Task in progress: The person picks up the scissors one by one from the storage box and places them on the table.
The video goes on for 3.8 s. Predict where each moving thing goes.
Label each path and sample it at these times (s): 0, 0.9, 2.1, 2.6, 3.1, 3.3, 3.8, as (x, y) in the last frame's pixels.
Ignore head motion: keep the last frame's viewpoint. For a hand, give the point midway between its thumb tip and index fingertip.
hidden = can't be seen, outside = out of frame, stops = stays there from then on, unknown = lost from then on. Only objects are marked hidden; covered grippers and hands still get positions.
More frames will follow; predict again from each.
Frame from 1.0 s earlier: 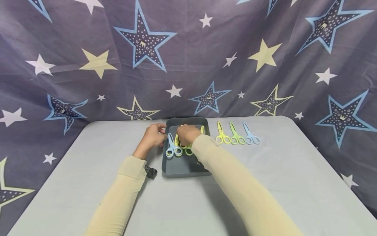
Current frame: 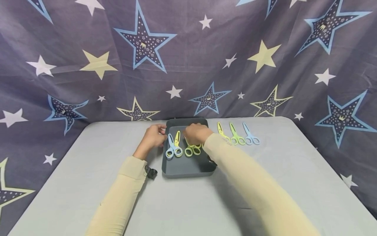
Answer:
yellow scissors: (194, 137) (205, 125) (255, 125) (266, 131) (264, 134) stops
right hand: (185, 139) (200, 131) (246, 130) (257, 135) stops

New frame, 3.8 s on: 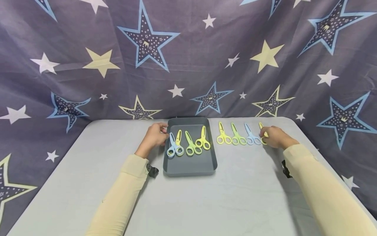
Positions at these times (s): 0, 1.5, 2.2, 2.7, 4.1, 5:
right hand: (256, 137) (214, 132) (186, 139) (174, 143) (172, 144) (168, 150)

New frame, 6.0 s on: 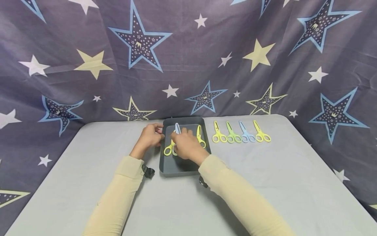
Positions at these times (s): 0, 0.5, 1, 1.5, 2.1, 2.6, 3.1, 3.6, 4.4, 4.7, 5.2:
blue scissors: (178, 137) (188, 133) (198, 132) (209, 134) (219, 145) (221, 153) (222, 157) stops
right hand: (171, 144) (181, 139) (192, 138) (204, 142) (212, 151) (214, 159) (218, 161) (218, 162) (211, 149) (202, 144) (190, 143)

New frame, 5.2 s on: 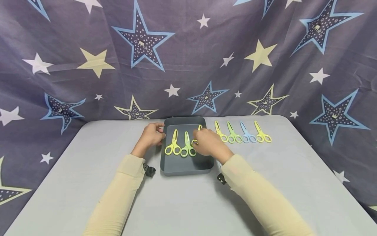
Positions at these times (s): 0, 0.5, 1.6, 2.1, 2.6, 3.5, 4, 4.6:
green scissors: (188, 147) (188, 147) (187, 145) (187, 147) (187, 148) (188, 147) (189, 141) (196, 137)
right hand: (191, 143) (182, 143) (181, 153) (181, 153) (180, 154) (180, 154) (181, 147) (190, 146)

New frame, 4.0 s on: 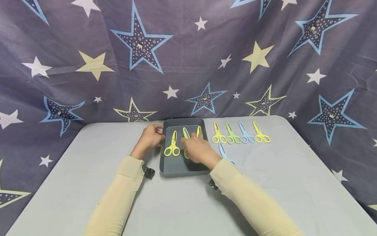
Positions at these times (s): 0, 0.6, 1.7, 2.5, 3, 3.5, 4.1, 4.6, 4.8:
green scissors: (188, 142) (195, 138) (219, 140) (238, 149) (241, 155) (241, 156) (241, 158) stops
right hand: (180, 149) (189, 147) (211, 146) (230, 155) (233, 160) (233, 161) (233, 162) (230, 157) (226, 153)

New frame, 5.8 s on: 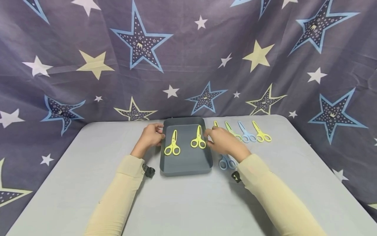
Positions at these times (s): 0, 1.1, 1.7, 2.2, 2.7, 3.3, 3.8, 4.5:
yellow scissors: (199, 139) (198, 137) (197, 137) (191, 138) (191, 139) (188, 141) stops
right hand: (201, 139) (187, 140) (188, 144) (182, 145) (183, 142) (181, 145) stops

